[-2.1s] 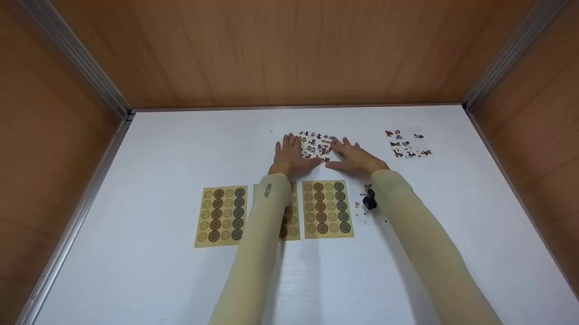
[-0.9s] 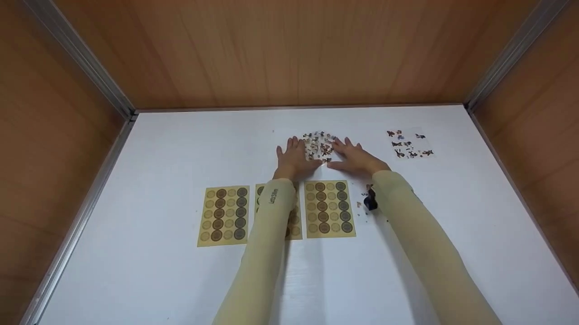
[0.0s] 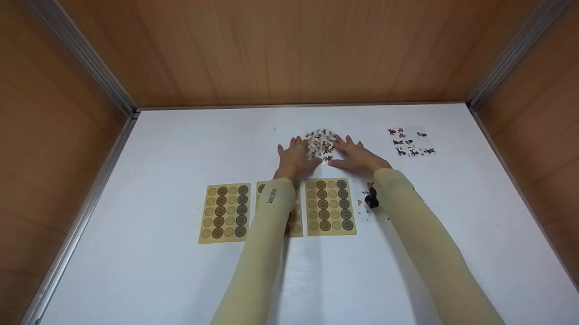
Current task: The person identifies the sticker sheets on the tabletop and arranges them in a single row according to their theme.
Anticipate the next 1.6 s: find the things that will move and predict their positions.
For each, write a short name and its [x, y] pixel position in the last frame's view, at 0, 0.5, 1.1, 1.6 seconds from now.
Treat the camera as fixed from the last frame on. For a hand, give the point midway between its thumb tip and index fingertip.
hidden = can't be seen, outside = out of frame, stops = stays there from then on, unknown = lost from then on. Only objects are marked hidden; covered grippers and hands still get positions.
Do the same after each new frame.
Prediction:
left hand: [310, 149] [310, 149] [302, 135] [302, 140]

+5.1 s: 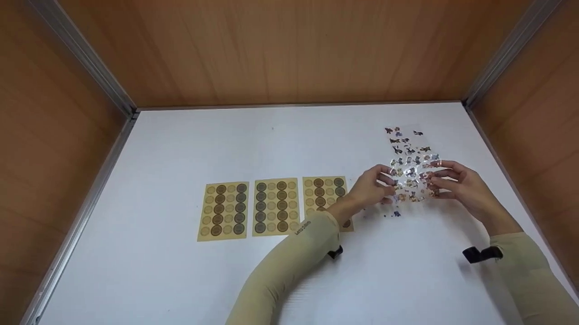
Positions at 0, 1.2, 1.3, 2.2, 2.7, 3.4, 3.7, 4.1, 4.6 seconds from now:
clear sticker sheet densely filled with cartoon figures: [413, 178] [427, 190] [426, 190] [425, 198] stops
left hand: [392, 183] [404, 188] [405, 188] [403, 191] [407, 203] [406, 202] [405, 203] [405, 193] [389, 163]
right hand: [426, 174] [440, 181] [439, 182] [432, 190] [426, 196] [423, 196] [423, 196] [426, 184] [428, 146]

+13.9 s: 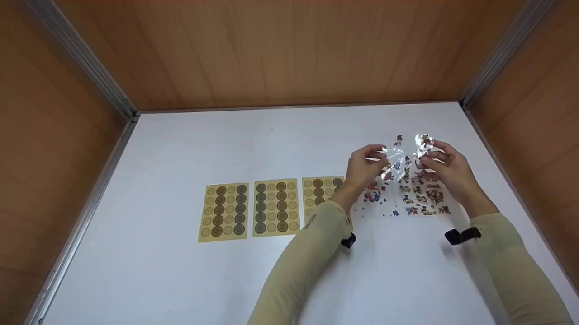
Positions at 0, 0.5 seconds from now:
left hand: [383, 155] [394, 163]

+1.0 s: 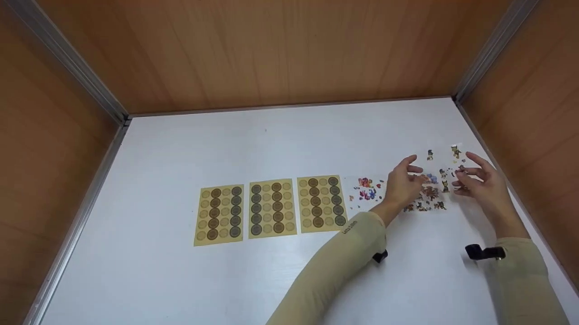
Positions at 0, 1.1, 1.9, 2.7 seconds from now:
clear sticker sheet with sparse bear figures: [443, 169] [468, 188] stops
left hand: [417, 166] [458, 201] [461, 213] [461, 235]
right hand: [456, 164] [481, 188] [480, 198] [479, 198]

